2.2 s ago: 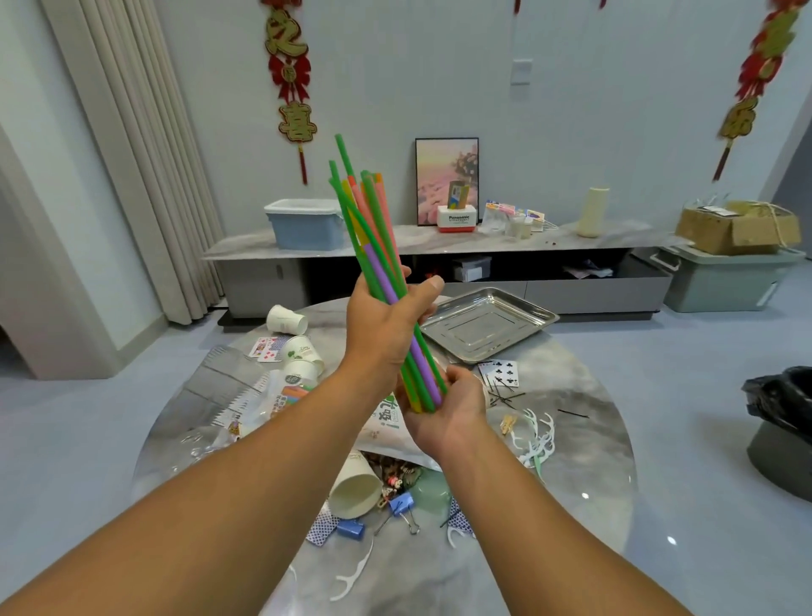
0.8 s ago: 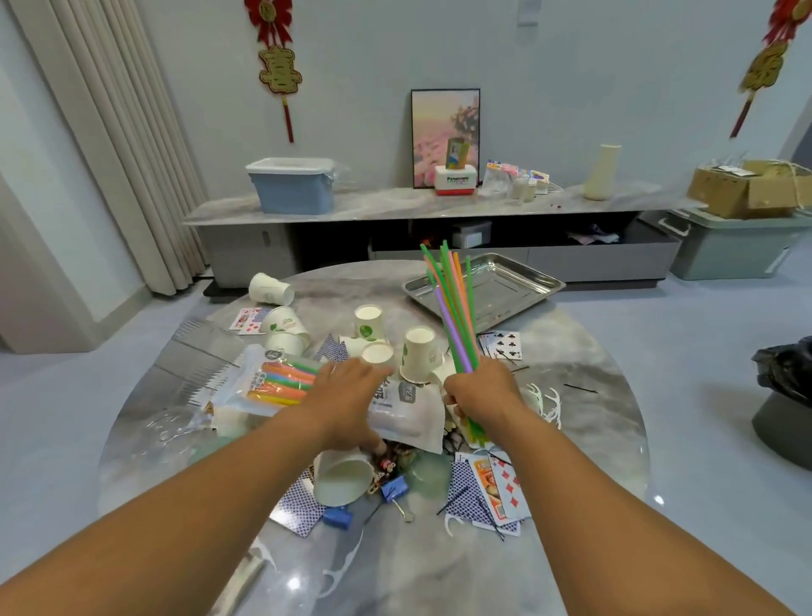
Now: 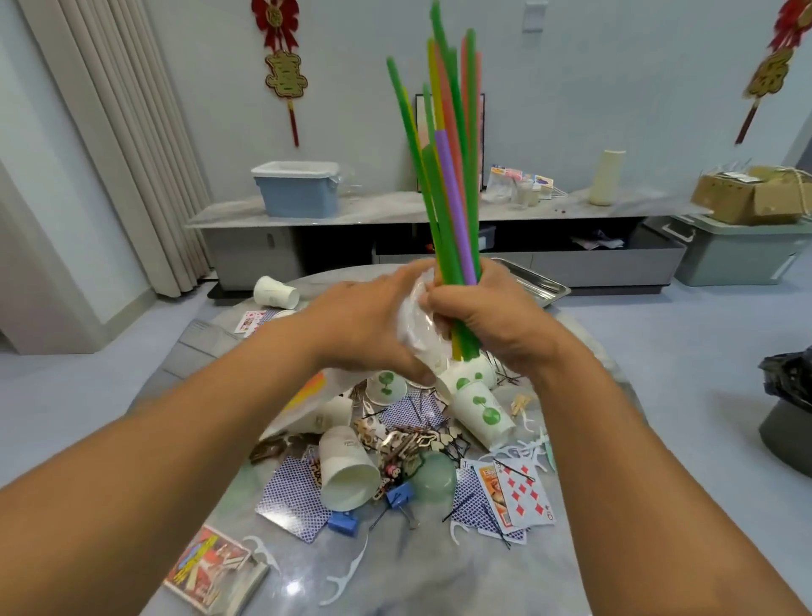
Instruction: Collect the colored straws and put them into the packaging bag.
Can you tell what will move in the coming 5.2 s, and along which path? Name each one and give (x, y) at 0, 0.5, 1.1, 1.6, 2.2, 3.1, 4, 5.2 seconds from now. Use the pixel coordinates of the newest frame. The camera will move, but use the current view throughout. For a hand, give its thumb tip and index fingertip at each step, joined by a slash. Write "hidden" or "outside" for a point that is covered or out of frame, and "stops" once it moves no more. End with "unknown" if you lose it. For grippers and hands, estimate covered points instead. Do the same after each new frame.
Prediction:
bundle of colored straws: (452, 210) (576, 118) outside outside (609, 43) (442, 166) (420, 299) (398, 320)
translucent straw packaging bag: (349, 366) (366, 424) (361, 379) (384, 374) (396, 375) (395, 442) (386, 460) (382, 455)
left hand: (436, 383)/(437, 258) (447, 396)/(430, 253) (508, 432)/(382, 214) (509, 393)/(376, 217) (496, 383)/(400, 244) (488, 386)/(444, 276) (489, 388)/(419, 265) (491, 381)/(406, 255)
right hand: (424, 307)/(433, 293) (471, 139)/(498, 158) (418, 127)/(395, 144) (418, 120)/(399, 128) (435, 167)/(418, 188) (377, 303)/(363, 263) (383, 274)/(394, 191) (389, 206)/(410, 100)

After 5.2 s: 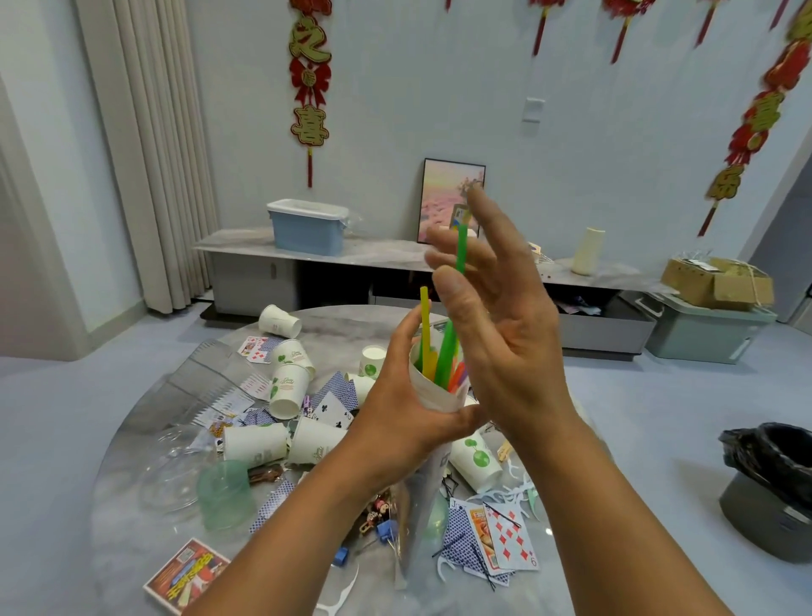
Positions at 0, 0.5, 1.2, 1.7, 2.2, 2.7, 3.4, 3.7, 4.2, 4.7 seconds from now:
bundle of colored straws: (441, 358) (430, 360) (416, 360) (425, 365) (426, 366) (426, 366) hidden hidden hidden hidden
translucent straw packaging bag: (424, 464) (421, 461) (414, 453) (417, 455) (415, 455) (415, 456) (410, 454) (411, 444) (405, 429) (394, 451)
left hand: (502, 416)/(435, 305) (485, 412)/(441, 308) (481, 404)/(413, 298) (478, 405)/(414, 293) (477, 405)/(412, 291) (475, 400)/(411, 293) (453, 387)/(423, 278) (420, 363)/(420, 286) (418, 325)/(420, 320) (407, 319)/(410, 327)
right hand: (447, 272)/(470, 201) (422, 313)/(419, 318) (439, 327)/(416, 354) (451, 325)/(408, 355) (464, 323)/(417, 347) (485, 306)/(439, 331) (469, 342)/(416, 311) (436, 343)/(424, 307) (434, 329)/(454, 327) (424, 336)/(431, 323)

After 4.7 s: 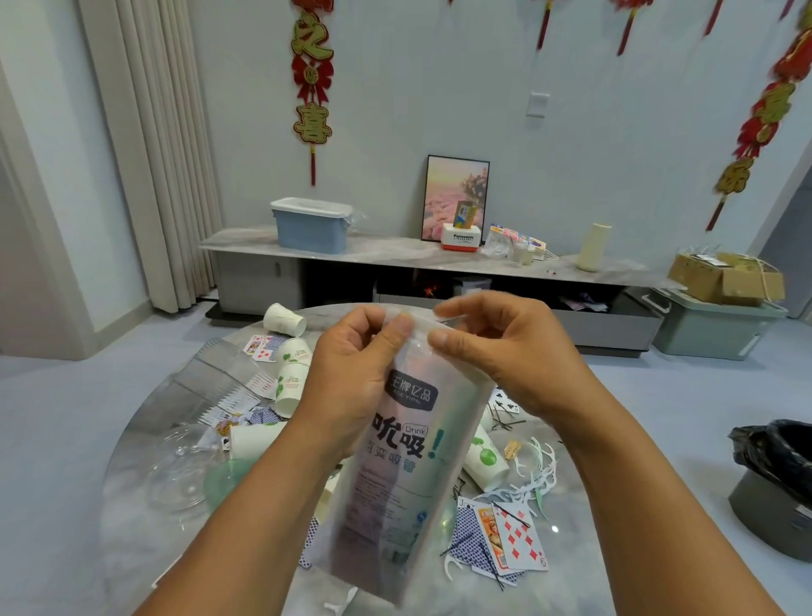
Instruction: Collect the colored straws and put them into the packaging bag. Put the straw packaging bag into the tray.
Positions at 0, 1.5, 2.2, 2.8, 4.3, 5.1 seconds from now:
translucent straw packaging bag: (401, 451) (415, 443) (406, 420) (433, 404) (382, 357) (404, 294)
left hand: (413, 317)/(416, 325) (428, 313)/(423, 307) (434, 313)/(419, 284) (394, 289)/(383, 304) (388, 367)/(385, 381) (400, 307)/(396, 313)
right hand: (431, 334)/(437, 320) (454, 310)/(454, 325) (453, 308)/(444, 323) (462, 285)/(460, 293) (379, 376)/(384, 373) (483, 376)/(489, 379)

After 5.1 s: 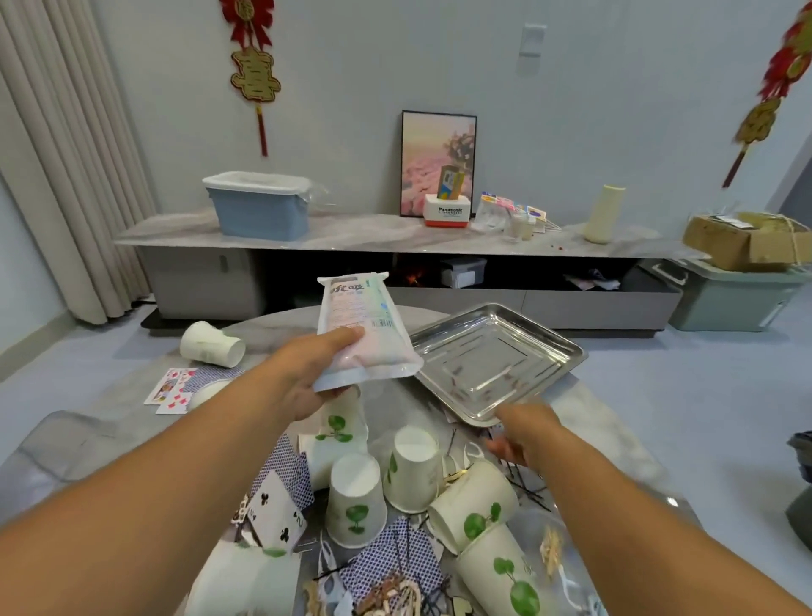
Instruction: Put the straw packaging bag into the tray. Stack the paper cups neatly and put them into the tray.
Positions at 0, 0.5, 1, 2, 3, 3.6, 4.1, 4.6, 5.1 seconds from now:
translucent straw packaging bag: (363, 330) (359, 296) (344, 274) (337, 311) (383, 347) stops
steel tray: (492, 359) (480, 342) (395, 289) (367, 310) (408, 347) stops
small pile of playing cards: hidden (457, 391) (457, 391) (463, 387) (448, 454) (461, 452) stops
white paper cup with green leaves: (212, 345) (212, 345) (212, 345) (212, 345) (212, 345) (212, 345) (221, 343) (271, 312) (272, 392)
white paper cup with green leaves: (343, 413) (343, 413) (343, 413) (343, 413) (343, 413) (343, 413) (343, 413) (343, 410) (374, 333)
left hand: (366, 332)/(361, 340) (356, 292)/(353, 302) (345, 270)/(332, 287) (304, 311)/(310, 327) (348, 350)/(344, 364) (262, 338)/(267, 306) (248, 357)/(222, 327) (278, 298)/(260, 296) (276, 352)/(280, 372)
right hand: (495, 417)/(502, 417) (515, 385)/(505, 393) (476, 317)/(461, 322) (467, 356)/(473, 343) (444, 392)/(422, 405) (366, 354)/(363, 368) (303, 351)/(309, 365) (309, 416)/(319, 376) (387, 295)/(375, 301)

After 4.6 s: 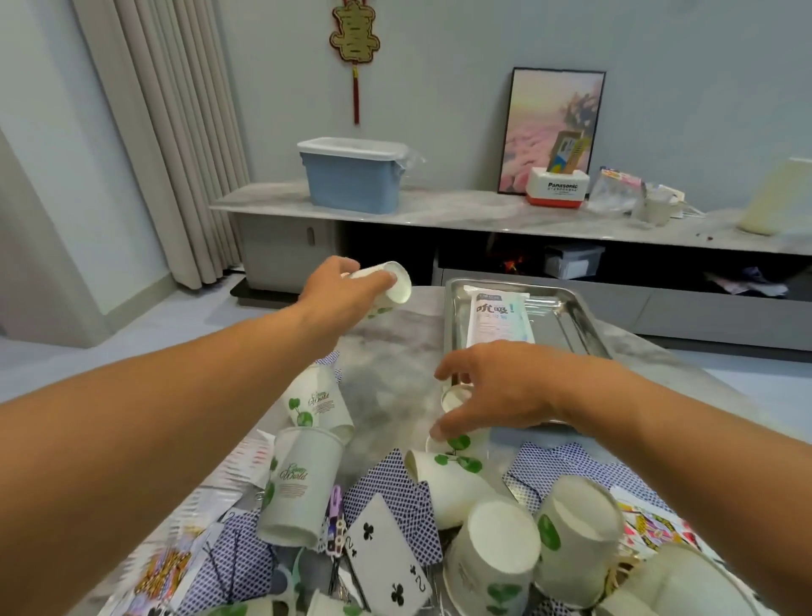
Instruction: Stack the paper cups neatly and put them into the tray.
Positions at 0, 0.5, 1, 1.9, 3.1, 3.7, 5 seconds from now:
white paper cup with green leaves: (378, 288) (414, 394) outside hidden hidden hidden hidden
white paper cup with green leaves: (462, 422) (559, 331) outside outside outside hidden hidden
white paper cup with green leaves: outside outside outside outside (614, 592) outside (440, 489)
white paper cup with green leaves: (679, 587) (679, 587) (679, 587) (679, 587) (679, 587) (679, 587) (622, 593)
left hand: (389, 271)/(364, 268) (425, 347)/(415, 373) outside outside outside outside (366, 532)/(413, 562)
right hand: (428, 429)/(432, 374) (614, 271)/(580, 279) unknown

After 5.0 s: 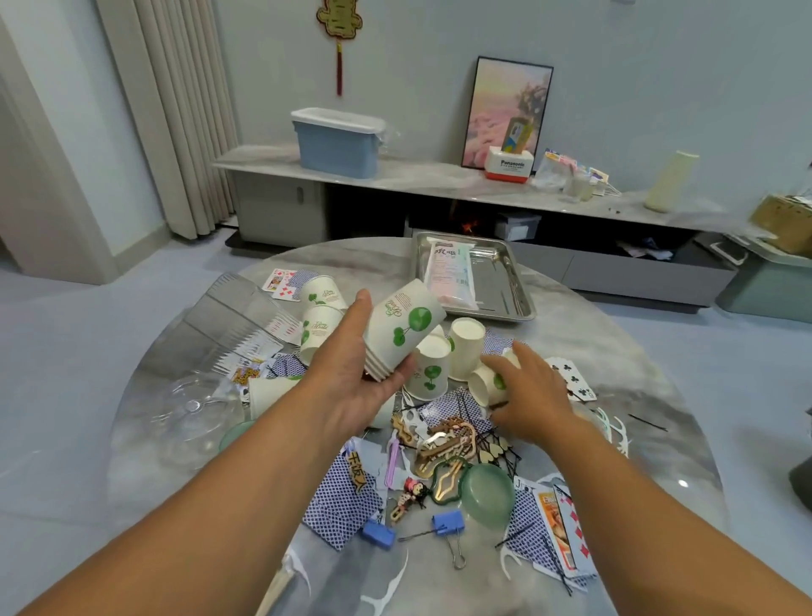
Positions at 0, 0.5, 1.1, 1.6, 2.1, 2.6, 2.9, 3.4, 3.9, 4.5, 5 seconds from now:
white paper cup with green leaves: (403, 323) (368, 302) (352, 293) (343, 282) (320, 280) (333, 293) (357, 321) hidden hidden hidden hidden
white paper cup with green leaves: (495, 381) (506, 299) (461, 323) (480, 290) (435, 326) (471, 327) (420, 257) (338, 287) (486, 325) (453, 304) (382, 281)
white paper cup with green leaves: (464, 348) (464, 348) (464, 348) (476, 301) hidden hidden hidden hidden hidden hidden hidden
white paper cup with green leaves: (429, 366) (429, 366) (429, 366) (429, 366) (429, 366) (460, 338) hidden hidden hidden hidden hidden
white paper cup with green leaves: (356, 405) (356, 405) (356, 405) (356, 405) (356, 405) (356, 405) (356, 405) (356, 405) (370, 409) (407, 354) hidden
left hand: (375, 293)/(391, 317) (328, 283)/(372, 302) (316, 279)/(359, 293) (306, 273)/(353, 285) (289, 271)/(333, 279) (295, 275)/(338, 294) (323, 283)/(344, 309) (287, 258)/(372, 285) (363, 421)/(384, 375) (441, 381)/(399, 313) (341, 270)/(389, 286)
right hand: (489, 416)/(483, 357) (501, 291)/(528, 275) (458, 321)/(473, 292) (479, 295)/(514, 264) (430, 334)/(454, 298) (466, 323)/(507, 298) (440, 251)/(454, 237) (338, 289)/(388, 257) (456, 326)/(521, 280) (423, 312)/(474, 252) (401, 273)/(415, 246)

